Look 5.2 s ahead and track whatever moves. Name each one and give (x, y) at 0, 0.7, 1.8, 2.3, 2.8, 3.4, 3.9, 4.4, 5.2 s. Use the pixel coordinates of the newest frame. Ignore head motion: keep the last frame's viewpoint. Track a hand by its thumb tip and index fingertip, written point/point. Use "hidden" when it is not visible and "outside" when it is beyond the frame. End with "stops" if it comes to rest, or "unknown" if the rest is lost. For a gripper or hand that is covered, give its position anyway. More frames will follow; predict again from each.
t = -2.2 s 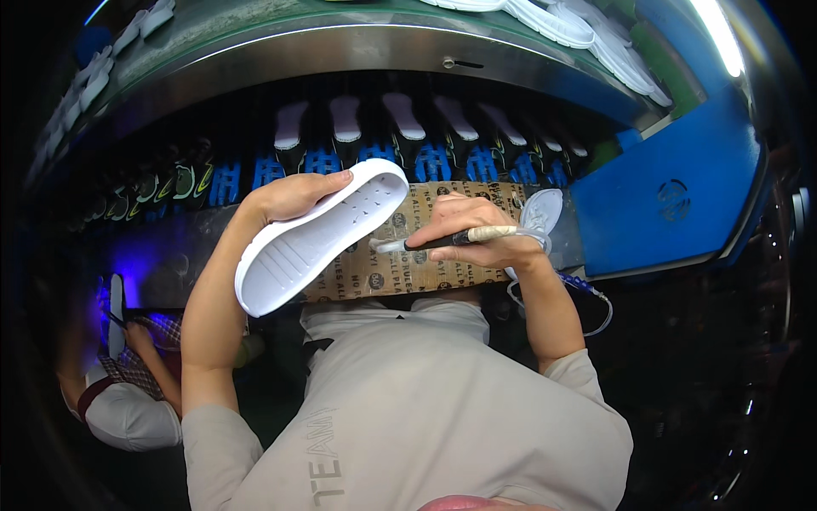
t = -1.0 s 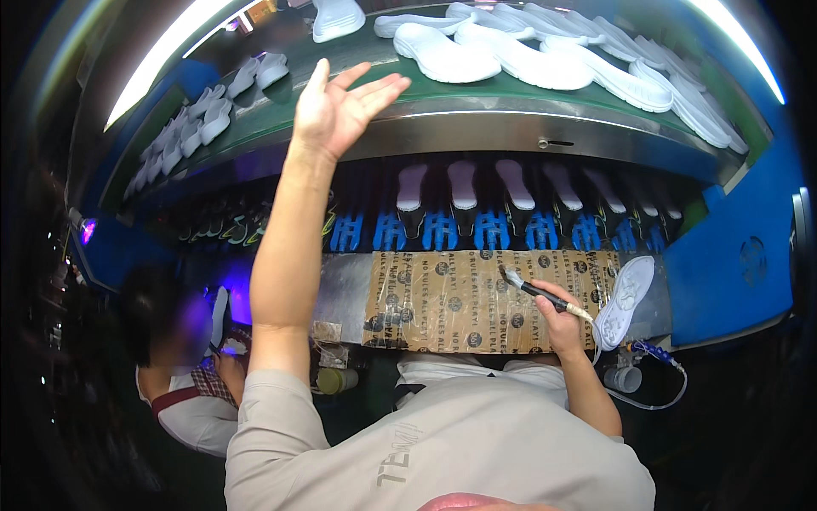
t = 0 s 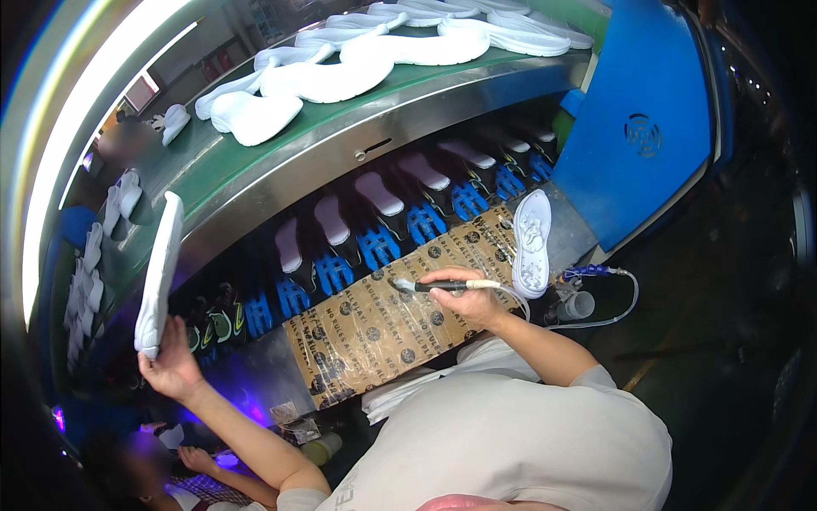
glue brush with tube: (444, 285) (378, 311) (380, 364) (381, 365) (392, 352) (401, 324) (421, 303) (450, 304) (445, 274)
white shoe sole: (158, 275) (379, 346) (300, 320) (320, 289) (353, 318) (330, 347) (275, 297) (219, 158) (219, 158)
white shoe sole: hidden hidden hidden hidden hidden hidden hidden (131, 184) (146, 257)
left hand: (141, 351)/(146, 321) (325, 333)/(358, 306) (252, 311)/(283, 275) (279, 246)/(337, 248) (357, 256)/(363, 278) (322, 291)/(336, 312) (241, 244)/(290, 239) (149, 191)/(124, 189) (107, 332)/(109, 303)
right hand: (434, 293)/(425, 282) (363, 313)/(352, 301) (371, 380)/(353, 375) (383, 380)/(363, 379) (391, 368)/(368, 366) (399, 346)/(372, 342) (412, 332)/(389, 316) (441, 324)/(424, 309) (440, 280)/(429, 268)

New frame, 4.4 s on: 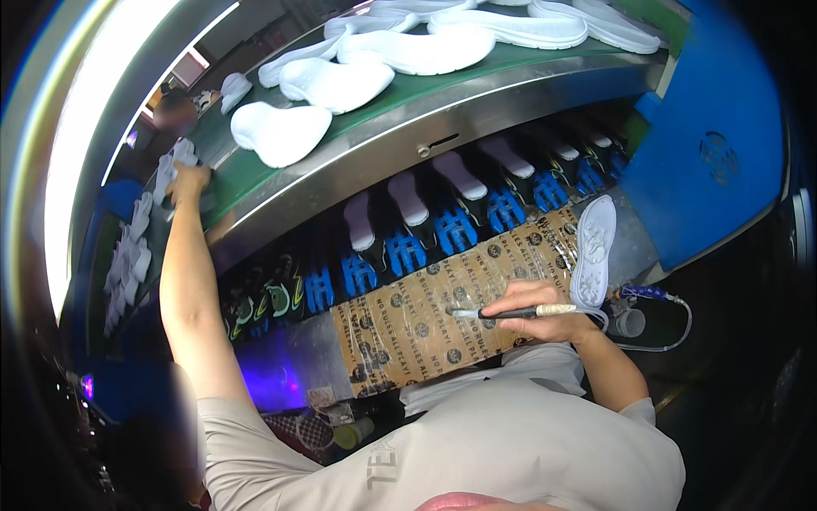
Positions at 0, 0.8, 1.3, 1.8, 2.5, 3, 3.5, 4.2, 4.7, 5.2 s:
glue brush with tube: (513, 312) (513, 282) (442, 323) (421, 353) (417, 371) (434, 376) (456, 376) (471, 336) (500, 342) (509, 333)
white shoe sole: (183, 156) (198, 231) (419, 357) (400, 337) (342, 300) (391, 287) (401, 326) (377, 344) (275, 250) (190, 148)
left hand: (202, 163)/(175, 161) (151, 309)/(155, 279) (366, 336)/(415, 313) (348, 317)/(378, 289) (278, 295)/(321, 261) (341, 260)/(386, 256) (402, 296)/(403, 297) (370, 310)/(387, 318) (124, 185)/(139, 183) (156, 293)/(142, 310)
right hand: (501, 331)/(487, 314) (507, 288)/(498, 273) (429, 331)/(418, 318) (408, 364)/(394, 357) (408, 388)/(389, 381) (432, 386)/(405, 389) (453, 383)/(429, 389) (462, 351)/(442, 345) (486, 360)/(469, 348) (499, 348)/(484, 335)

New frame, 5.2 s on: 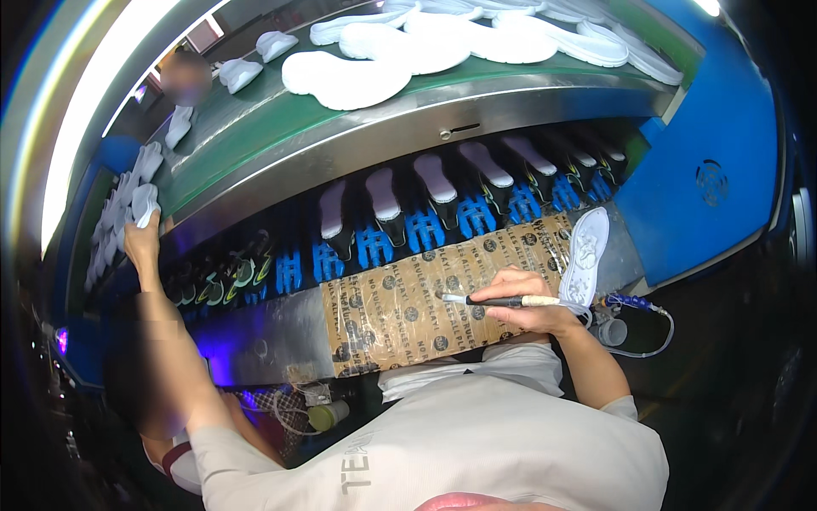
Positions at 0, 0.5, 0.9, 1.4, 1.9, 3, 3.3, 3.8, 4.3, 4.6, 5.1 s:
glue brush with tube: (500, 301) (491, 264) (413, 313) (411, 318) (421, 344) (442, 329) (458, 323) (472, 295) (504, 291) (504, 303) (505, 268)
white shoe sole: (144, 204) (314, 315) (411, 335) (384, 314) (339, 284) (385, 298) (371, 306) (353, 299) (268, 99) stops
left hand: (154, 210)/(135, 225) (253, 291)/(281, 257) (354, 304)/(397, 282) (337, 287)/(370, 265) (284, 261)/(329, 235) (409, 236)/(406, 259) (385, 246)/(387, 265) (341, 230)/(361, 244) (178, 159)/(154, 165) (128, 239)/(107, 242) (142, 300)/(151, 272)
right hand: (489, 315)/(477, 299) (486, 270)/(477, 254) (400, 311)/(393, 298) (395, 333)/(382, 321) (403, 369)/(387, 358) (441, 343)/(412, 342) (449, 335)/(421, 333) (459, 323)/(441, 305) (490, 306)/(479, 289) (494, 317)/(481, 302) (490, 274)/(480, 259)

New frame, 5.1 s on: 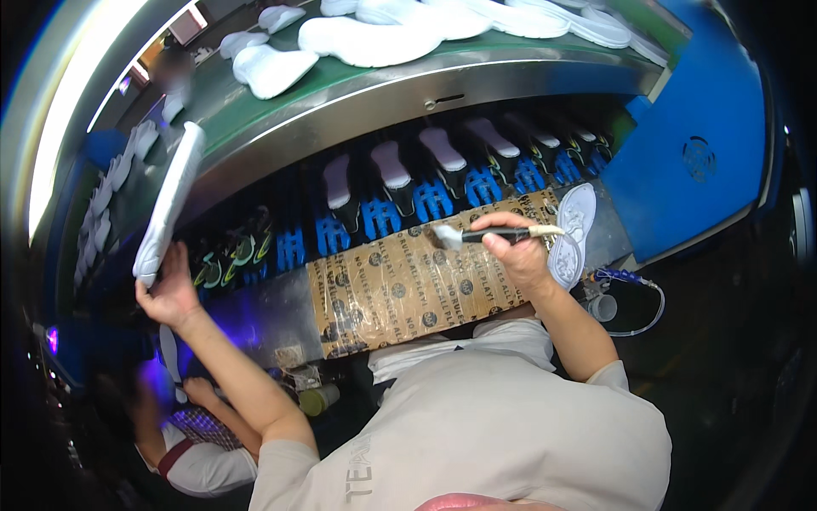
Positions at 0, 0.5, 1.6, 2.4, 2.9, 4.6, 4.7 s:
glue brush with tube: (498, 234) (413, 270) (403, 327) (399, 284) (423, 263) (448, 241) (449, 242)
white shoe sole: (168, 204) (394, 310) (331, 261) (381, 244) (363, 267) (248, 87) (248, 87)
left hand: (138, 277)/(147, 250) (346, 284)/(394, 267) (282, 242)/(322, 213) (373, 184)/(386, 204) (368, 200)/(375, 223) (193, 106)/(172, 103) (187, 115)/(162, 110)
right hand: (483, 239)/(473, 224) (399, 276)/(389, 264) (394, 348)/(374, 340) (393, 307)/(367, 295) (415, 286)/(386, 276) (440, 258)/(424, 235) (440, 259)/(424, 236)

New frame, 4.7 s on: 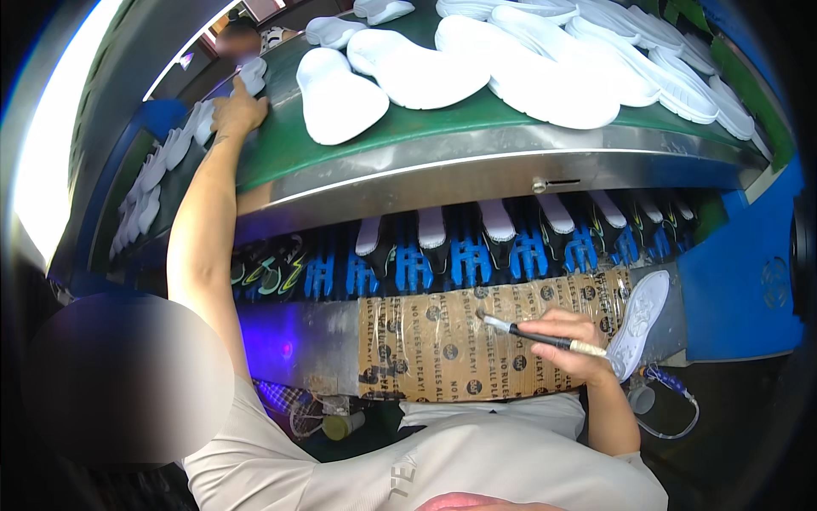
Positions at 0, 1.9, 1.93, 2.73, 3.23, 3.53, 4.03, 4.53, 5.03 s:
glue brush with tube: (543, 337) (433, 373) (437, 368) (439, 415) (448, 398) (461, 374) (482, 364) (481, 340) (503, 365)
white shoe sole: (251, 77) (423, 349) (420, 350) (365, 308) (431, 299) (418, 317) (388, 324) (366, 326) (280, 55)
left hand: (261, 95)/(232, 84) (381, 315)/(418, 297) (380, 313)/(416, 295) (308, 267)/(371, 249) (434, 250)/(448, 263) (440, 270)/(445, 283) (411, 277)/(421, 288) (374, 277)/(397, 295) (222, 64)/(243, 76)
right hand: (528, 351)/(521, 325) (424, 375)/(412, 363) (422, 378)/(410, 366) (425, 438)/(411, 425) (435, 409)/(414, 397) (444, 391)/(426, 373) (462, 378)/(438, 364) (463, 351)/(441, 335) (486, 378)/(471, 358)

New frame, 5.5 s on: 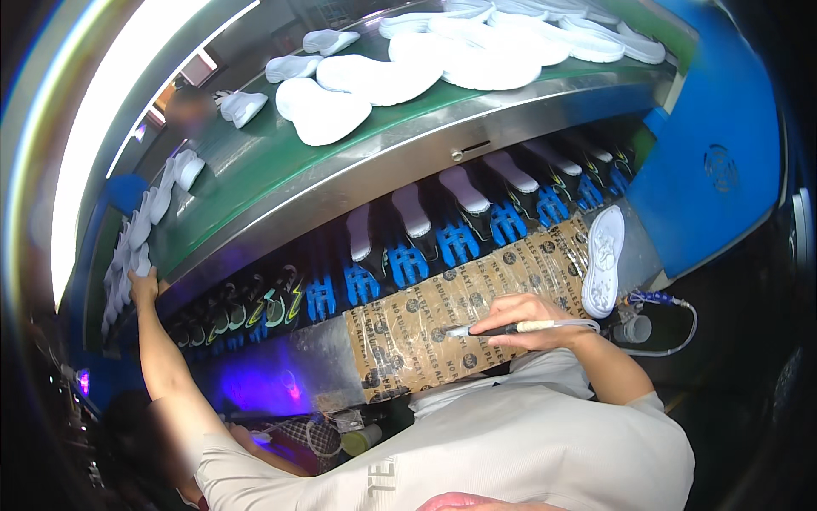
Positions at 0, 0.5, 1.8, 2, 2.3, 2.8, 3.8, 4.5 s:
glue brush with tube: (498, 330) (511, 310) (466, 359) (463, 362) (484, 386) (473, 384) (485, 350) (489, 287)
white shoe sole: (140, 261) (132, 288) (423, 339) (406, 323) (382, 307) (405, 294) (416, 327) (382, 339)
left hand: (150, 267)/(128, 269) (131, 301)/(121, 316) (373, 317)/(409, 287) (355, 301)/(399, 272) (314, 285)/(370, 250) (357, 235)/(421, 238) (428, 259)/(423, 273) (382, 276)/(397, 291)
right hand: (491, 346)/(473, 331) (496, 325)/(485, 312) (462, 382)/(445, 374) (457, 371)/(441, 367) (478, 408)/(462, 403) (473, 405)/(448, 405) (482, 364)/(455, 365) (476, 312)/(455, 302)

